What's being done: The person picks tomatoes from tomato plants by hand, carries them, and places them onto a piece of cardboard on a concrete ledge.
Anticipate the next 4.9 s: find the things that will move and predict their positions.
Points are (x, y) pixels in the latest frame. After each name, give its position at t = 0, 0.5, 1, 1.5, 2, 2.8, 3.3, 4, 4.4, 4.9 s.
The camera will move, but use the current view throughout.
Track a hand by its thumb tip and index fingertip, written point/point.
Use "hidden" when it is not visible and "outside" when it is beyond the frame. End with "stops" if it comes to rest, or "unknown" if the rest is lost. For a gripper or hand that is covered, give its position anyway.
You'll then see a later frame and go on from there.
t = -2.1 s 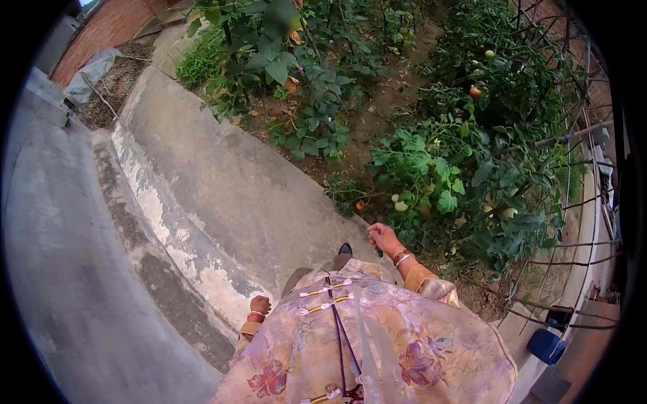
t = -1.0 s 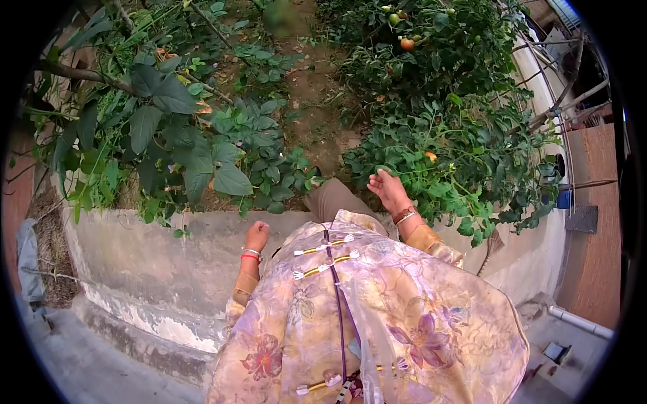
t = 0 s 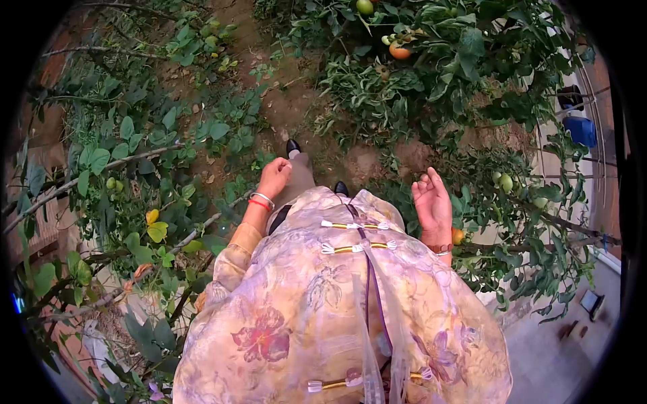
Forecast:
large pink-orange tomato with green stem: (382, 71) (382, 71) (382, 71) (386, 78) (377, 68) (371, 75) (329, 35) outside outside outside
left hand: (289, 165)/(290, 168) (244, 104)/(244, 107) (220, 100)/(220, 104) (224, 102)/(223, 106) (229, 93)/(228, 96) (234, 85)/(233, 88) (267, 40)/(267, 46) outside outside outside
right hand: (434, 176)/(429, 168) (359, 71)/(356, 68) (374, 67)/(376, 70) (382, 71)/(388, 81) (384, 64)/(378, 64) (375, 68)/(367, 67) (339, 28)/(334, 32) (399, 50)/(397, 56) (410, 61)/(403, 56) (413, 65)/(397, 56)

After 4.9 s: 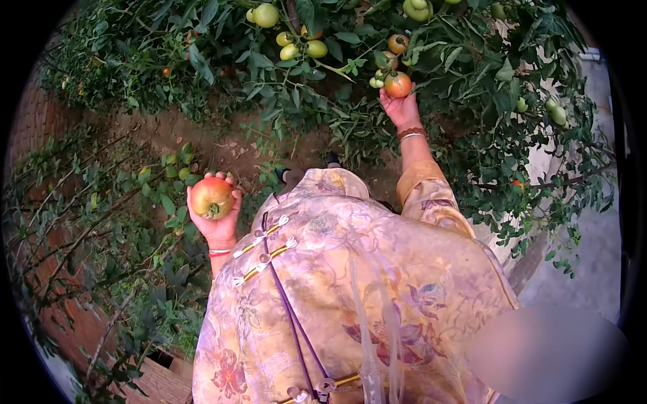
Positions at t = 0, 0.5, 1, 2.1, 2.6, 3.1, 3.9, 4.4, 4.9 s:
large pink-orange tomato with green stem: (211, 198) (211, 202) (192, 217) (159, 240) (157, 223) (152, 194) (136, 177) (122, 165) (112, 173)
pink tomato with greenish shoulder: hidden hidden hidden hidden hidden (244, 73) (237, 71) (135, 121) (101, 149)
left hand: (188, 189)/(207, 176) (188, 196)/(203, 182) (176, 221)/(181, 203) (150, 244)/(149, 231) (151, 227)/(155, 215) (146, 200)/(151, 189) (130, 180)/(136, 171) (114, 157)/(126, 143) (100, 157)/(112, 145)
right hand: (412, 82)/(389, 79) (406, 81)/(391, 80) (374, 109)/(369, 108) (226, 103)/(224, 105) (231, 52)/(233, 52) (243, 56)/(247, 54) (235, 71)/(241, 67) (134, 127)/(136, 112) (103, 149)/(92, 142)

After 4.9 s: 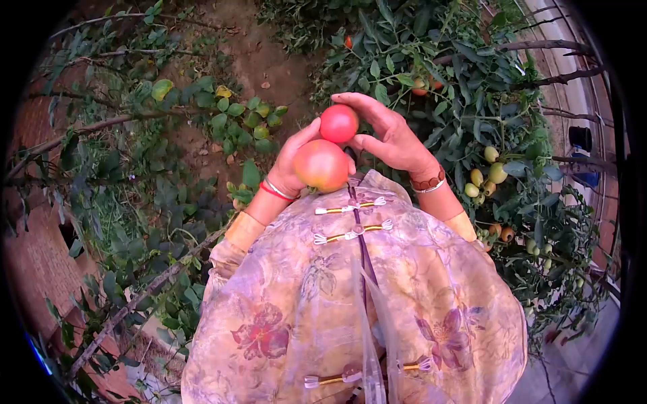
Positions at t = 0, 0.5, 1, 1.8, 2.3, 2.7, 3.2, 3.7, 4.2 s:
large pink-orange tomato with green stem: (320, 166) (279, 172) (258, 209) (266, 208) (263, 205) (259, 193) (246, 181) (226, 180) (210, 110)
pink tomato with greenish shoulder: (339, 123) (280, 125) (246, 163) (254, 162) (247, 163) (238, 153) (225, 144) (207, 147) (191, 86)
small pink tomato: (437, 82) (437, 82) (437, 82) (432, 86) (436, 102) (430, 118) (335, 115) (236, 146) (225, 75)
left hand: (312, 117)/(351, 135) (255, 131)/(292, 108) (225, 176)/(255, 143) (233, 174)/(261, 142) (227, 176)/(254, 143) (218, 168)/(244, 135) (205, 155)/(235, 127) (188, 158)/(218, 131) (174, 95)/(204, 68)
right hand: (355, 141)/(340, 100) (420, 118)/(417, 111) (433, 93)/(434, 90) (436, 84)/(434, 83) (434, 98)/(435, 99) (432, 110)/(430, 112) (335, 116)/(332, 97) (248, 148)/(239, 128) (327, 64)/(321, 58)

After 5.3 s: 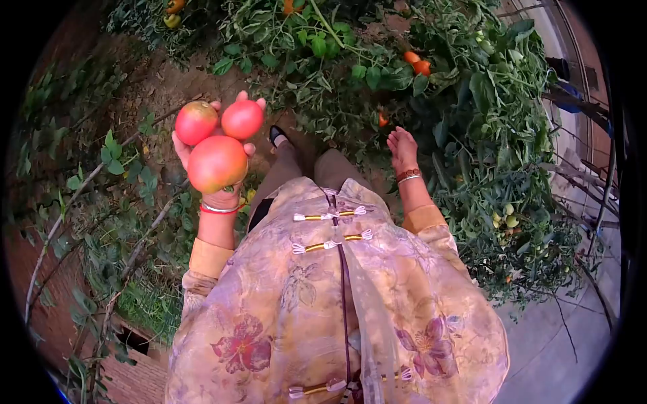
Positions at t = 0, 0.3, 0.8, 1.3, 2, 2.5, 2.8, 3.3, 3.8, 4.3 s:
large pink-orange tomato with green stem: (217, 165) (202, 164) (209, 163) (223, 165) (231, 157) (212, 160) (213, 169) (211, 168) (197, 177) (168, 183)
pink tomato with greenish shoulder: (197, 123) (184, 124) (189, 125) (200, 123) (205, 101) (183, 103) (188, 109) (192, 109) (180, 117) (148, 132)
small pink tomato: (243, 119) (225, 122) (226, 125) (245, 120) (267, 104) (246, 103) (246, 110) (252, 114) (237, 124) (194, 130)
red-orange oval tomato: (382, 119) (382, 119) (381, 118) (371, 144) (287, 48) (237, 52) (230, 61) (236, 67) (220, 73) (174, 89)
left hand: (169, 134)/(215, 102) (161, 132)/(202, 106) (170, 134)/(205, 106) (171, 131)/(217, 102) (168, 118)/(234, 68) (142, 121)/(203, 62) (148, 121)/(209, 65) (155, 116)/(216, 66) (140, 123)/(203, 69) (131, 155)/(203, 82)
right hand: (398, 131)/(395, 126) (386, 122)/(389, 123) (375, 113)/(384, 121) (375, 132)/(369, 141) (308, 44)/(287, 20) (250, 12)/(220, 49) (234, 27)/(202, 65) (242, 41)/(221, 62) (299, 31)/(280, 34) (369, 97)/(371, 81)

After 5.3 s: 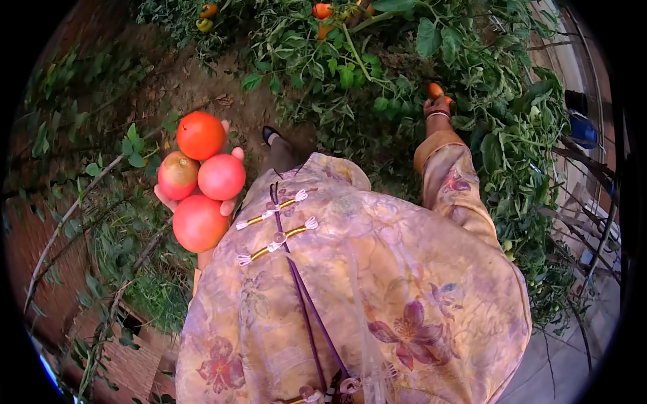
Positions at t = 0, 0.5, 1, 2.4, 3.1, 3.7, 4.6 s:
large pink-orange tomato with green stem: (200, 223) (200, 219) (196, 217) (155, 204) (135, 189) (129, 132) (78, 56)
pink tomato with greenish shoulder: (178, 176) (178, 170) (177, 168) (136, 172) (117, 160) (113, 104) (83, 36)
red-orange oval tomato: (200, 135) (200, 130) (202, 130) (143, 148) (125, 133) (119, 74) (95, 19)
orange oval tomato: (444, 101) (438, 101) (356, 99) (100, 192) (79, 170) (61, 110) hidden
left hand: (152, 189)/(221, 127) (160, 192)/(225, 119) (144, 174)/(181, 124) (125, 175)/(139, 140) (107, 165)/(122, 131) (98, 113)/(121, 77) (77, 38)/(96, 21)
right hand: (442, 91)/(435, 96) (448, 98)/(433, 99) (367, 105)/(370, 77) (128, 197)/(116, 173) (103, 175)/(95, 155) (94, 110)/(84, 92) unknown

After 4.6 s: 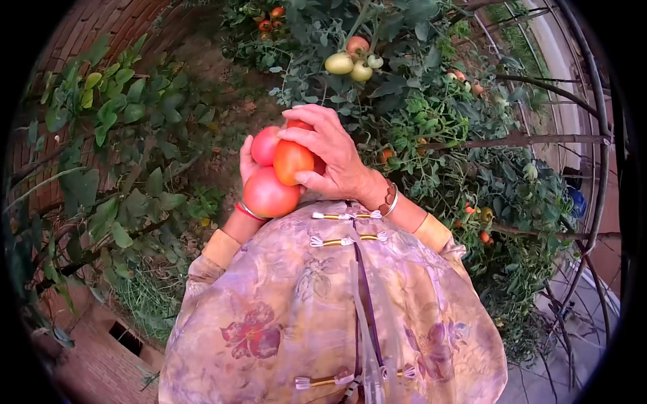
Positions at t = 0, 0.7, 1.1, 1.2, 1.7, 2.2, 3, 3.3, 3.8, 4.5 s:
large pink-orange tomato with green stem: (271, 192) (266, 159) (252, 102) (243, 93) (240, 73) (253, 73) (264, 76) (267, 73) (273, 70) (272, 63)
pink tomato with greenish shoulder: (267, 145) (263, 105) (264, 61) (256, 55) (250, 40) (261, 39) (268, 38) (271, 36) (277, 31) (280, 24)
small pink tomato: hidden (312, 134) (302, 95) (291, 88) (280, 72) (289, 72) (291, 75) (294, 72) (299, 69) (306, 61)
red-orange oval tomato: (298, 127) (306, 93) (303, 63) (293, 58) (281, 47) (289, 47) (290, 49) (293, 46) (299, 43) (308, 33)
orange oval tomato: (293, 162) (281, 124) (274, 84) (264, 79) (255, 62) (264, 60) (267, 59) (270, 56) (276, 52) (281, 44)
left hand: (245, 134)/(297, 131) (244, 89)/(312, 94) (247, 44)/(315, 69) (243, 36)/(304, 60) (244, 27)/(289, 54) (253, 25)/(299, 54) (266, 24)/(295, 50) (270, 25)/(301, 50) (277, 24)/(306, 47) (275, 17)/(319, 42)
right hand: (292, 178)/(285, 134) (354, 117)/(348, 113) (355, 116)/(354, 114) (358, 115)/(357, 114) (353, 104)/(354, 108) (350, 105)/(351, 105) (337, 117)/(340, 116) (340, 113)/(344, 111) (341, 113)/(342, 111) (354, 100)/(354, 105)

